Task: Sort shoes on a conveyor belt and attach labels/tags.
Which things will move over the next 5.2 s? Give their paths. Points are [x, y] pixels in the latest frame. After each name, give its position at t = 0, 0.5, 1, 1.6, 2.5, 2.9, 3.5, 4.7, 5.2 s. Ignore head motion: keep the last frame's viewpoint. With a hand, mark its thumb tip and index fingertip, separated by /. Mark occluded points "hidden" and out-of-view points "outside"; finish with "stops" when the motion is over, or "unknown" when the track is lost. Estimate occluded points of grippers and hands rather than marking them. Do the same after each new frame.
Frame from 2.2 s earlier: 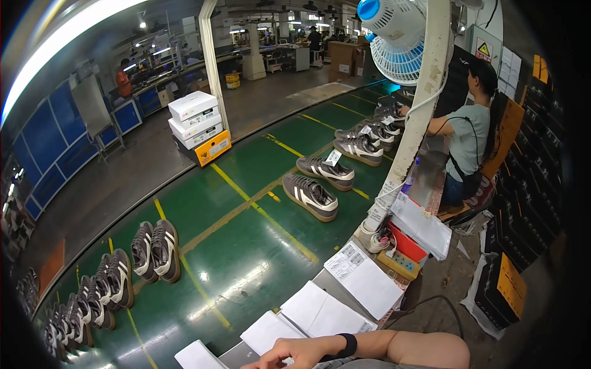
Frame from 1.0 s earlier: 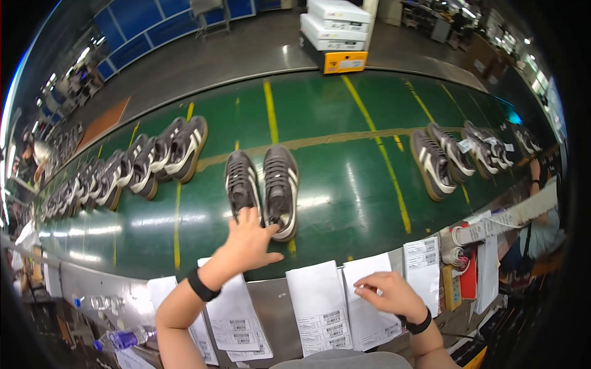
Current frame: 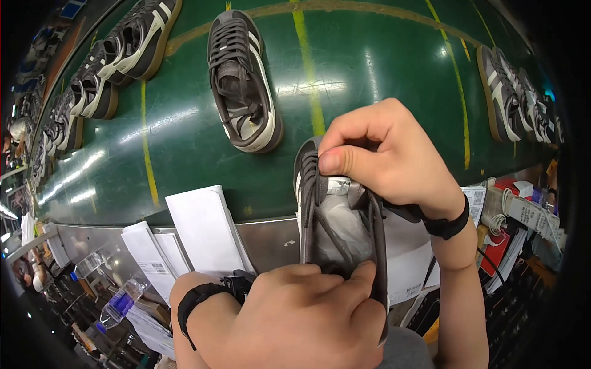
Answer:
grey sneaker with white stripes: [340, 217] [354, 48] [376, 33] stops
grey sneaker with white stripes: [242, 81] [242, 77] [289, 223] [298, 120] [298, 120] [298, 120] [310, 84] hidden hidden
grey sneaker with white stripes: [148, 37] [148, 37] [148, 37] [148, 37] [148, 37] [148, 37] [148, 37] [203, 0] [275, 97]
grey sneaker with white stripes: [122, 42] [122, 42] [122, 42] [122, 42] [122, 42] [122, 42] [122, 42] [157, 0] [181, 127]
white barcode label: [337, 275] [337, 275] [337, 275] [337, 275] [337, 275] [346, 303] outside hidden hidden
left hand: [372, 333]/[357, 315] [283, 149]/[258, 124] [326, 340]/[309, 329] [304, 240]/[304, 223] [332, 255]/[356, 237] [338, 246]/[369, 212] [309, 140]/[292, 89] [193, 43]/[179, 27] [235, 172]/[228, 131]
right hand: [324, 166]/[327, 168] [382, 49]/[383, 33] [305, 200]/[299, 186] [403, 205]/[409, 188] [362, 277]/[363, 265] [310, 311]/[308, 309] [407, 323]/[416, 317] [377, 237]/[398, 203] [377, 234]/[400, 204]

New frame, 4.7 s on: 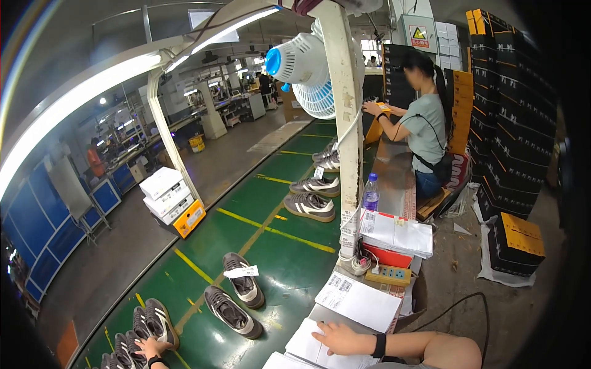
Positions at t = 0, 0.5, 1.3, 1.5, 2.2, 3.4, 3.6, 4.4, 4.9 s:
grey sneaker with white stripes: [161, 323] [212, 347] [215, 342] [217, 340] [220, 338] [223, 331] [221, 334] outside [262, 359]
grey sneaker with white stripes: [143, 327] [182, 354] [192, 347] stops
left hand: [171, 344]/[158, 338] outside outside outside/[228, 364] [246, 365]/[232, 358] [252, 353]/[236, 344] [247, 361]/[230, 354] outside outside
right hand: [331, 353]/[313, 334] [329, 353]/[314, 333] [338, 346]/[315, 334] [339, 345]/[315, 334] [331, 349]/[315, 337] [308, 340]/[307, 338] [279, 345]/[276, 339] [244, 362]/[239, 358] [241, 335]/[239, 334]

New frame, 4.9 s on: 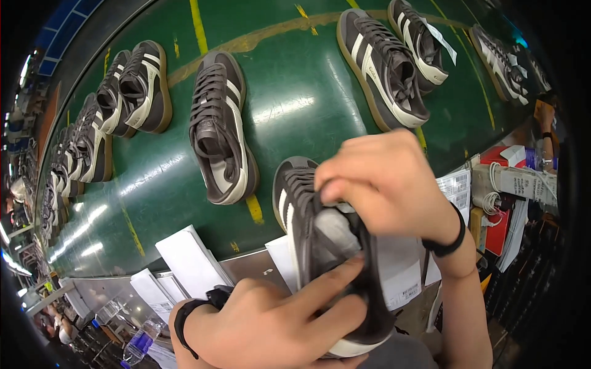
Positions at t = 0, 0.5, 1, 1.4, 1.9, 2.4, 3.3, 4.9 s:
grey sneaker with white stripes: [328, 249] [399, 64] stops
grey sneaker with white stripes: [222, 127] [240, 166] [263, 250] [274, 190] stops
white barcode label: [338, 313] [338, 313] [338, 313] [338, 313] [338, 313] [338, 313] [338, 313] outside
left hand: [333, 340]/[323, 311] [277, 247]/[255, 235] [293, 355]/[291, 335] [295, 281]/[287, 248] [335, 309]/[335, 282] [342, 319]/[347, 293] [329, 314]/[343, 291] [322, 296]/[358, 277]
right hand: [335, 182]/[333, 179] [255, 179]/[251, 151] [255, 170]/[265, 176] [351, 202]/[349, 181] [353, 294]/[350, 281] [356, 310]/[357, 293] [365, 308]/[360, 295] outside

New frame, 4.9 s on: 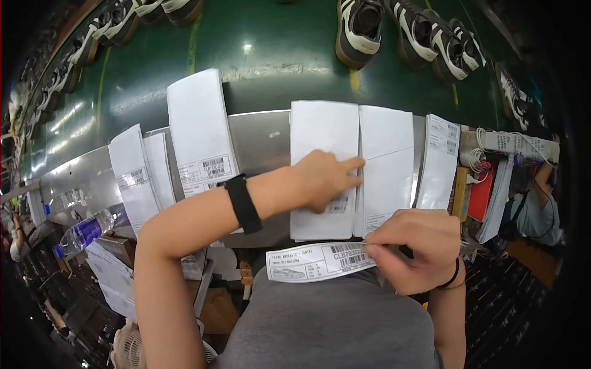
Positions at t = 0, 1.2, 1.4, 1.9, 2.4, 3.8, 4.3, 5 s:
grey sneaker with white stripes: [183, 10] outside outside [317, 33] outside [328, 23] stops
white barcode label: [321, 260] [445, 26] stops
left hand: [321, 195]/[361, 182] [305, 80]/[293, 60] [315, 79]/[301, 72] [348, 157]/[324, 135] [316, 50]/[307, 14] [262, 184]/[272, 149] [295, 221]/[306, 189] [286, 197]/[304, 178]
right hand: [373, 250]/[374, 244] [383, 31]/[392, 6] [313, 30]/[314, 6] [321, 46]/[319, 44] outside [324, 74]/[328, 66] [316, 217]/[320, 196] [320, 215]/[323, 202]

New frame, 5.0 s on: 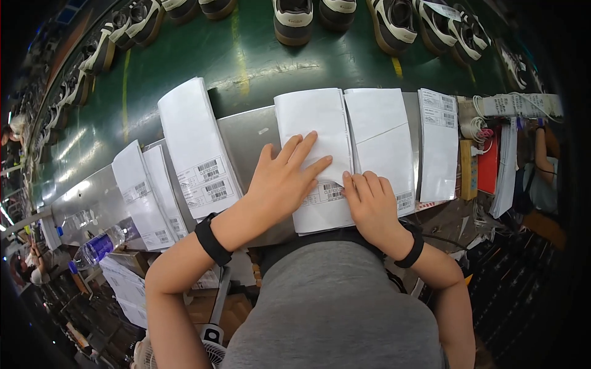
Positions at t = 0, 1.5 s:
white label backing sheet: [314, 157] [232, 124]
left hand: [311, 181]/[327, 160] [221, 157]/[191, 106]
right hand: [347, 195]/[348, 181] [342, 64]/[348, 30]

